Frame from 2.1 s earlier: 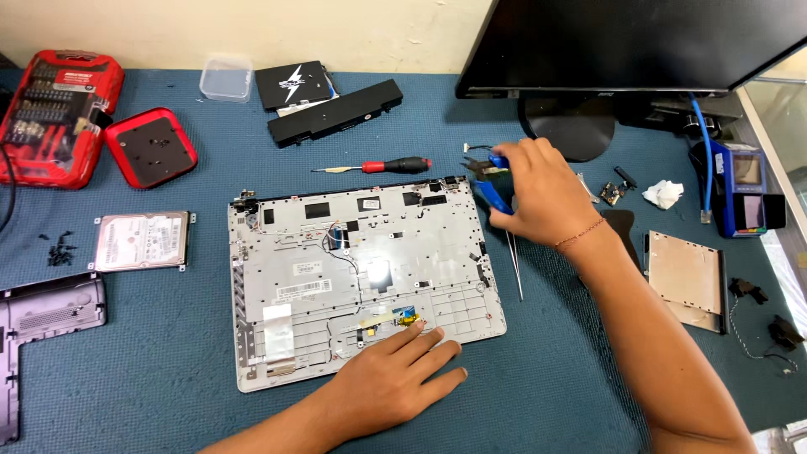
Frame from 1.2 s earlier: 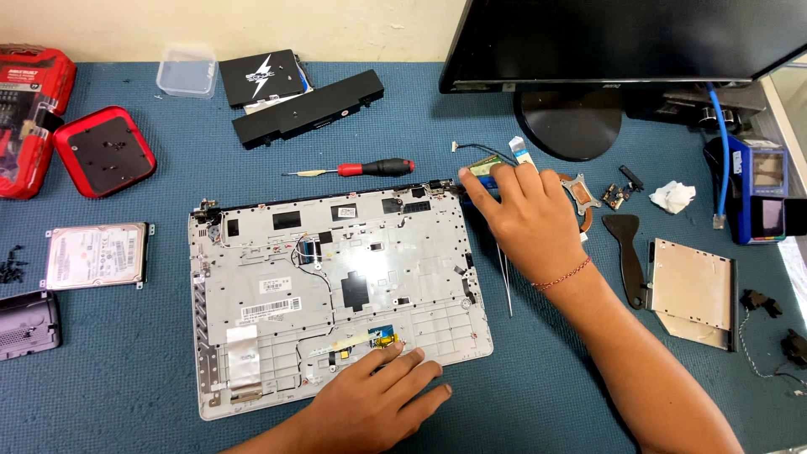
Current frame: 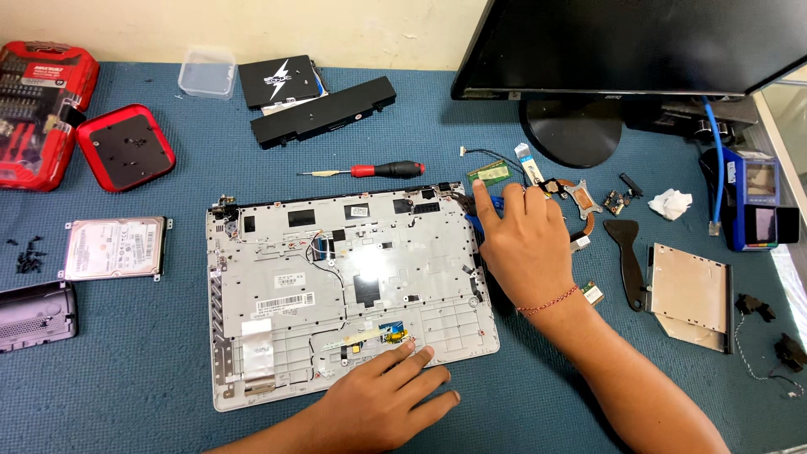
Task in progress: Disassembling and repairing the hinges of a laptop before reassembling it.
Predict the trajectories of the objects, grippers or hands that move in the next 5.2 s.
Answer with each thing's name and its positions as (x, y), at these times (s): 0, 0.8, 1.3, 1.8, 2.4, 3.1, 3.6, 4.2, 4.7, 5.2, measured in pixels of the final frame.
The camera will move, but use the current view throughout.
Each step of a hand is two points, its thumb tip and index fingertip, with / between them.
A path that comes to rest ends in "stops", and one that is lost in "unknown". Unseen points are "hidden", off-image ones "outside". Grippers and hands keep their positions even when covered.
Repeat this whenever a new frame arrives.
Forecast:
blue-handled cutting pliers: (477, 209) hidden hidden (472, 201) (476, 189) (477, 205) (478, 208) (479, 199) (500, 206) (548, 274)
left hand: (444, 402)/(449, 399) (438, 401)/(443, 402) (422, 403)/(436, 397) (426, 404)/(441, 391) (425, 400)/(438, 395) (424, 399)/(435, 398) (421, 396)/(439, 396) (422, 398)/(441, 397) (421, 393)/(427, 392) (455, 365)/(467, 352)
right hand: (501, 227)/(478, 184) (469, 188)/(476, 201) (481, 206)/(483, 190) (476, 220)/(481, 185) (464, 193)/(461, 200) (467, 181)/(460, 214) (468, 184)/(459, 213) (466, 180)/(481, 190) (491, 188)/(485, 215) (533, 295)/(544, 255)

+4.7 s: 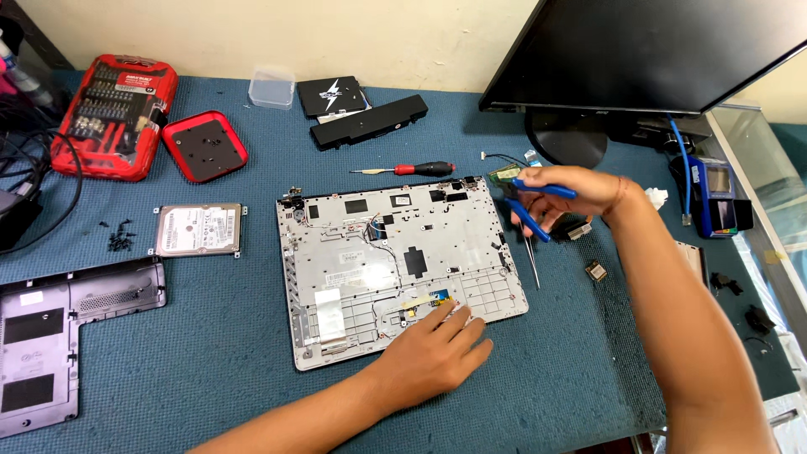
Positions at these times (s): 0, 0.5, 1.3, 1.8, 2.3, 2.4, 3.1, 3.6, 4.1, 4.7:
blue-handled cutting pliers: (522, 199) (563, 255) (550, 288) (565, 327) (588, 290) (588, 290) (588, 290) (588, 290) (562, 289) (537, 221)
partly disassembled laptop: (400, 267) (400, 266) (388, 265) (400, 267) (390, 255) (393, 253) (395, 245) (395, 249) (402, 269) (397, 268)
left hand: (477, 343)/(481, 343) (502, 320)/(510, 310) (453, 344)/(478, 317) (464, 355)/(461, 357) (472, 343)/(469, 345) (475, 337)/(475, 339) (494, 275)/(496, 286) (490, 290)/(491, 300) (465, 353)/(458, 365) (516, 343)/(504, 347)
right hand: (519, 181)/(512, 205) (556, 267)/(559, 239) (542, 302)/(563, 267) (549, 309)/(566, 309) (518, 317)/(536, 323) (499, 322)/(521, 319) (492, 322)/(523, 317) (493, 324)/(523, 320) (550, 315)/(575, 280) (535, 246)/(538, 193)

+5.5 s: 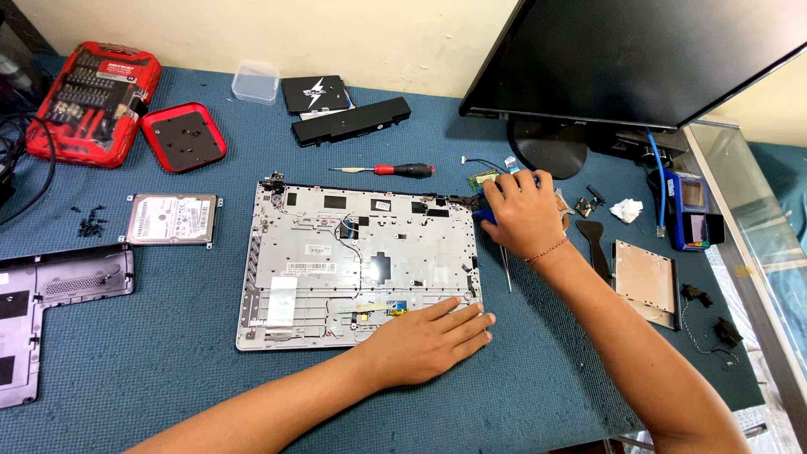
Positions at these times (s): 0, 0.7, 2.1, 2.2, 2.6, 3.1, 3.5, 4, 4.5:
blue-handled cutting pliers: (484, 206) (484, 197) (510, 181) (507, 185) (483, 193) (480, 195) (477, 194) (473, 196) (468, 196)
right hand: (487, 220)/(491, 185) (487, 216)/(476, 181) (511, 196)/(505, 176) (501, 194)/(496, 186) (472, 201)/(468, 191) (468, 202)/(466, 193) (463, 202)/(462, 181) (459, 200)/(460, 190) (459, 200)/(452, 194)

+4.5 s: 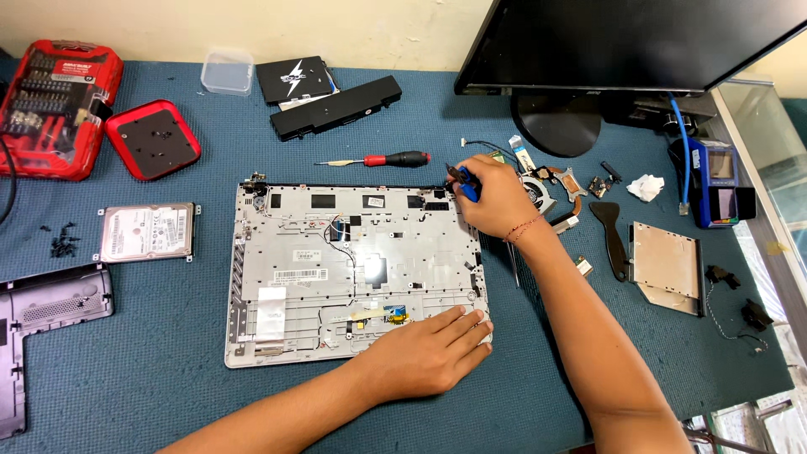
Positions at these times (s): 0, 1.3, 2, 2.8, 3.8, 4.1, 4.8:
blue-handled cutting pliers: (468, 184) (465, 187) (460, 190) (506, 333) (547, 318) (570, 248) (571, 135)
partly disassembled laptop: (357, 271) (357, 271) (357, 271) (360, 267) (365, 283) (365, 263) (364, 216)
left hand: (471, 360)/(486, 344) (464, 293)/(444, 234) (470, 248)/(430, 196) (302, 381)/(232, 299) (216, 327)/(173, 310) (171, 231)/(145, 225) (163, 71)/(149, 59)
right hand: (458, 189)/(451, 183) (452, 182)/(449, 179) (460, 187)/(450, 184) (473, 358)/(485, 302) (519, 292)/(530, 277) (551, 221)/(558, 221) (547, 107)/(562, 120)

